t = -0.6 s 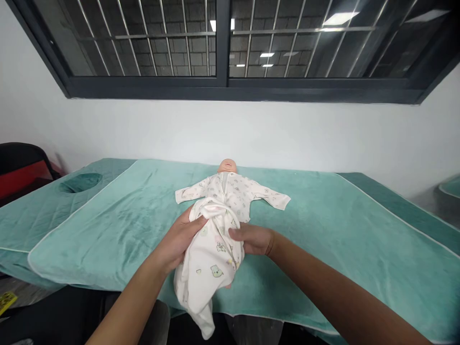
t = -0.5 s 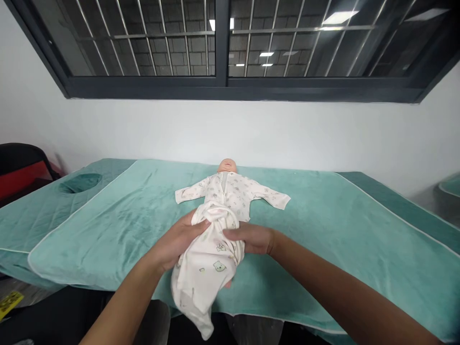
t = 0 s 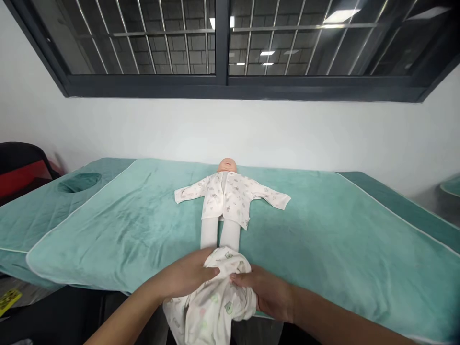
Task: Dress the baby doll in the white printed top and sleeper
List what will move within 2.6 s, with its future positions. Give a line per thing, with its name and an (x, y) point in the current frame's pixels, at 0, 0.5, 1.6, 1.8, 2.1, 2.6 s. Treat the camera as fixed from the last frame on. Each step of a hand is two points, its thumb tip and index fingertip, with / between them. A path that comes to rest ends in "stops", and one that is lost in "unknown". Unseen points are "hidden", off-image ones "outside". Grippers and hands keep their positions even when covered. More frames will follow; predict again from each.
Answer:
white printed sleeper pants: (212, 299) (217, 301) (211, 248) (210, 247) (212, 243) (210, 251)
left hand: (222, 271)/(231, 256) (227, 272)/(237, 264) (204, 211)/(206, 213) (212, 210)/(211, 213) (216, 197)/(213, 200) (212, 227)/(213, 222)
right hand: (234, 283)/(220, 279) (235, 282)/(228, 267) (248, 233)/(245, 231) (242, 231)/(239, 223) (213, 212)/(218, 205) (216, 212)/(217, 210)

